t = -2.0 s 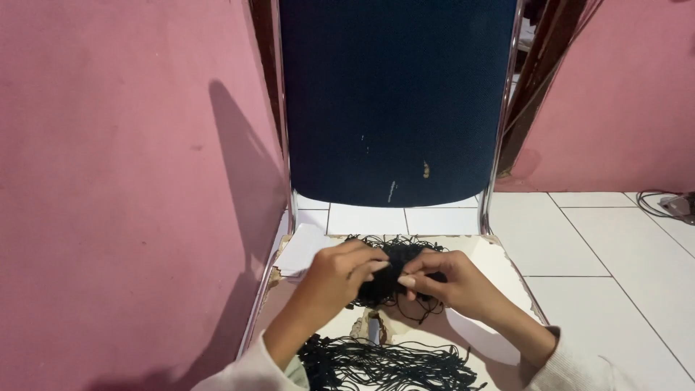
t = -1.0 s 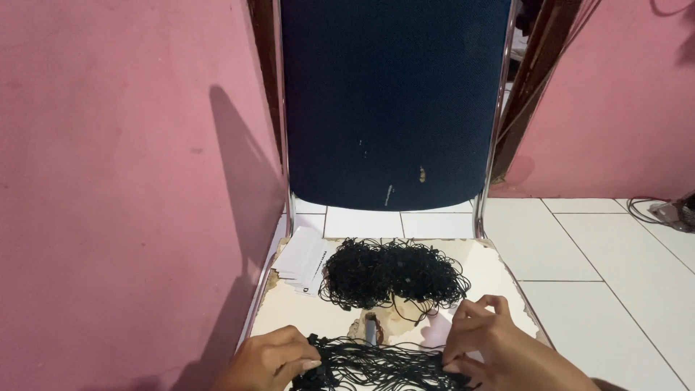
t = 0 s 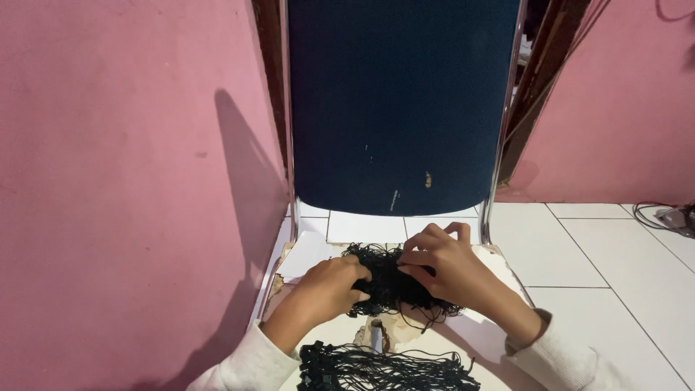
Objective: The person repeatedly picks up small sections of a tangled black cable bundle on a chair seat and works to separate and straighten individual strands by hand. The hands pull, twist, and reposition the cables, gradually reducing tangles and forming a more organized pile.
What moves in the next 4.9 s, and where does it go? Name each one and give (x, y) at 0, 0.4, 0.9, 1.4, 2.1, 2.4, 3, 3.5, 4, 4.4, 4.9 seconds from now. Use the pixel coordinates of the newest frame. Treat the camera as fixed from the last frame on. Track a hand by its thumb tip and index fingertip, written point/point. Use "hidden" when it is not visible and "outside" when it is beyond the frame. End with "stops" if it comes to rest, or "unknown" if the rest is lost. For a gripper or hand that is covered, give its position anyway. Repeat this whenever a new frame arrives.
thin black cord: hidden (390, 272) (392, 273) (368, 258) (375, 258) (384, 254) (386, 247) (373, 252) (394, 282) (392, 263) (394, 275)
left hand: (364, 299)/(367, 279) (397, 281)/(386, 276) (390, 272)/(381, 281) (318, 229)/(329, 243) (337, 237)/(345, 245) (360, 249)/(364, 261) (355, 243)/(354, 255) (333, 233)/(336, 242) (392, 290)/(385, 285) (375, 262)/(371, 272) (386, 271)/(380, 279)
right hand: (405, 269)/(399, 269) (399, 274)/(396, 276) (392, 278)/(398, 280) (409, 271)/(406, 269) (407, 275)/(404, 276) (410, 263)/(412, 262) (420, 251)/(416, 252) (407, 272)/(416, 265) (399, 285)/(409, 280) (412, 274)/(401, 268) (401, 281)/(400, 278)

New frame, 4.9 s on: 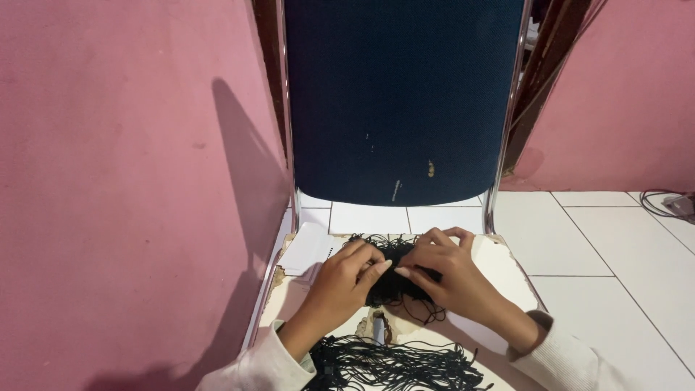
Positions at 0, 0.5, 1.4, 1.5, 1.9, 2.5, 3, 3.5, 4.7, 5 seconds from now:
thin black cord: (393, 267) (370, 314) (389, 351) (389, 354) (385, 355) hidden hidden hidden hidden hidden
left hand: (385, 263)/(379, 271) (312, 302)/(316, 281) (327, 354)/(359, 330) (322, 356)/(358, 336) (322, 357)/(352, 336) (362, 297)/(378, 288) (358, 287)/(357, 295) (390, 294)/(386, 275) (374, 271)/(378, 269) (377, 270)/(377, 274)
right hand: (400, 273)/(399, 270) (437, 322)/(440, 331) (472, 363)/(484, 356) (478, 367)/(494, 358) (433, 365)/(468, 359) (409, 297)/(400, 304) (372, 304)/(381, 301) (391, 274)/(395, 276) (392, 274)/(389, 268) (392, 276)/(391, 265)

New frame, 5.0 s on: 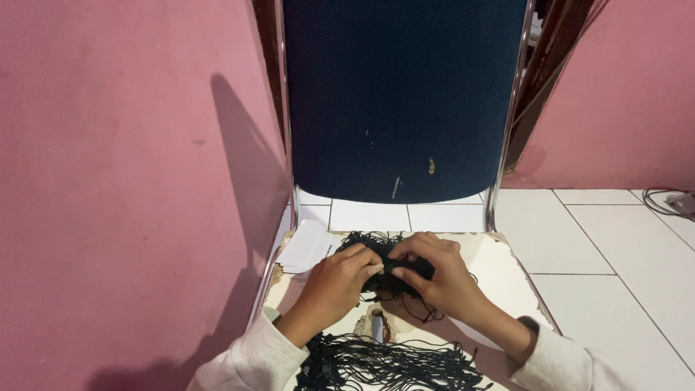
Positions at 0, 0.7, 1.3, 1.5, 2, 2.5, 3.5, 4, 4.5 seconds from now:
left hand: (377, 267)/(377, 271) (378, 275)/(380, 268) (383, 271)/(382, 267) (377, 263)/(378, 254) (386, 270)/(390, 259) (372, 280)/(377, 271) (346, 263)/(356, 257) (378, 269)/(375, 254) (362, 260)/(355, 263)
right hand: (393, 272)/(392, 261) (390, 273)/(390, 273) (388, 276)/(388, 276) (406, 269)/(402, 266) (384, 298)/(371, 283) (410, 246)/(401, 260) (398, 265)/(409, 275) (408, 253)/(414, 261) (398, 268)/(407, 273)

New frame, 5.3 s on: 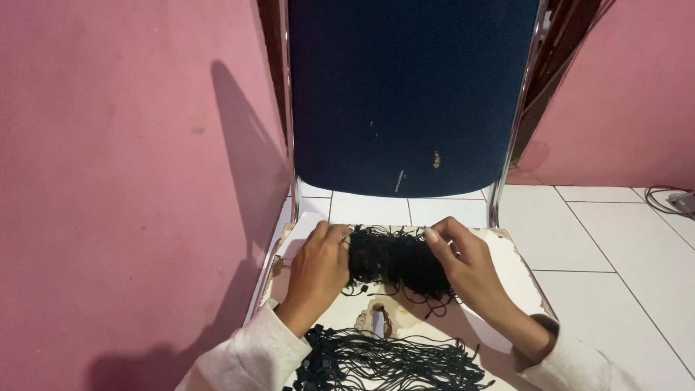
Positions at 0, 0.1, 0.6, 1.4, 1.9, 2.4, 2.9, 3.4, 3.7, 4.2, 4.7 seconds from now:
thin black cord: hidden hidden hidden hidden hidden hidden hidden (394, 254) (401, 259) (393, 256) (406, 264)
left hand: (344, 247)/(349, 237) (371, 257)/(380, 236) (361, 260)/(368, 254) (366, 264)/(373, 260) (366, 274)/(386, 253) (354, 252)/(352, 253) (392, 279)/(391, 262) (378, 265)/(381, 248) (387, 266)/(389, 261) (371, 256)/(369, 257) (404, 274)/(390, 274)
right hand: (429, 233)/(428, 245) (424, 236)/(426, 246) (427, 242)/(436, 262) (401, 261)/(423, 268) (409, 267)/(412, 267) (408, 266)/(405, 262) (398, 263)/(400, 261) (406, 256)/(407, 258) (405, 254)/(405, 254) (404, 257)/(401, 255) (403, 262)/(398, 252)

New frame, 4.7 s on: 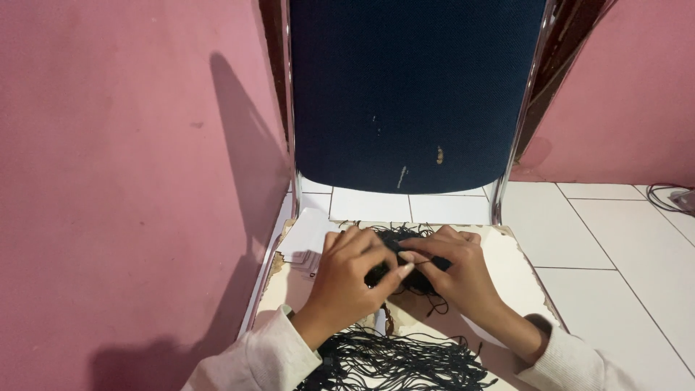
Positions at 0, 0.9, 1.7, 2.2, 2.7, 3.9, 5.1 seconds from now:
thin black cord: (408, 260) (406, 264) (393, 368) (391, 377) hidden hidden hidden
left hand: (407, 270)/(392, 269) (381, 257)/(379, 270) (344, 360)/(337, 365) (321, 363)/(330, 380) (376, 287)/(372, 292) (365, 290)/(376, 285) (375, 265)/(379, 255)
right hand: (406, 258)/(400, 247) (434, 265)/(421, 277) (440, 373)/(475, 370) (431, 386)/(491, 373) (430, 285)/(428, 280) (403, 287)/(392, 274) (403, 269)/(400, 268)

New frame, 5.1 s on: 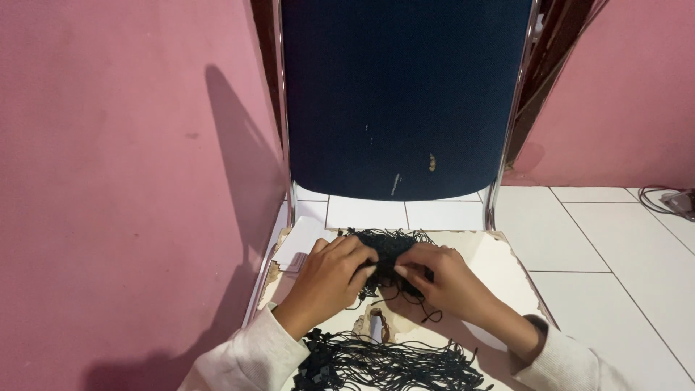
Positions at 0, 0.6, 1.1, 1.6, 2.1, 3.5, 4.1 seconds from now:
thin black cord: hidden (392, 279) (393, 282) (390, 281) (392, 255) (391, 268) (384, 262)
left hand: (372, 269)/(375, 259) (393, 282)/(384, 279) (395, 288)/(380, 286) (392, 289)/(382, 280) (373, 260)/(381, 251) (383, 282)/(389, 271) (364, 264)/(365, 267)
right hand: (399, 271)/(396, 270) (393, 277)/(393, 278) (394, 280)/(390, 283) (392, 280)/(386, 284) (406, 256)/(404, 260) (396, 264)/(397, 262) (393, 263)/(397, 264)

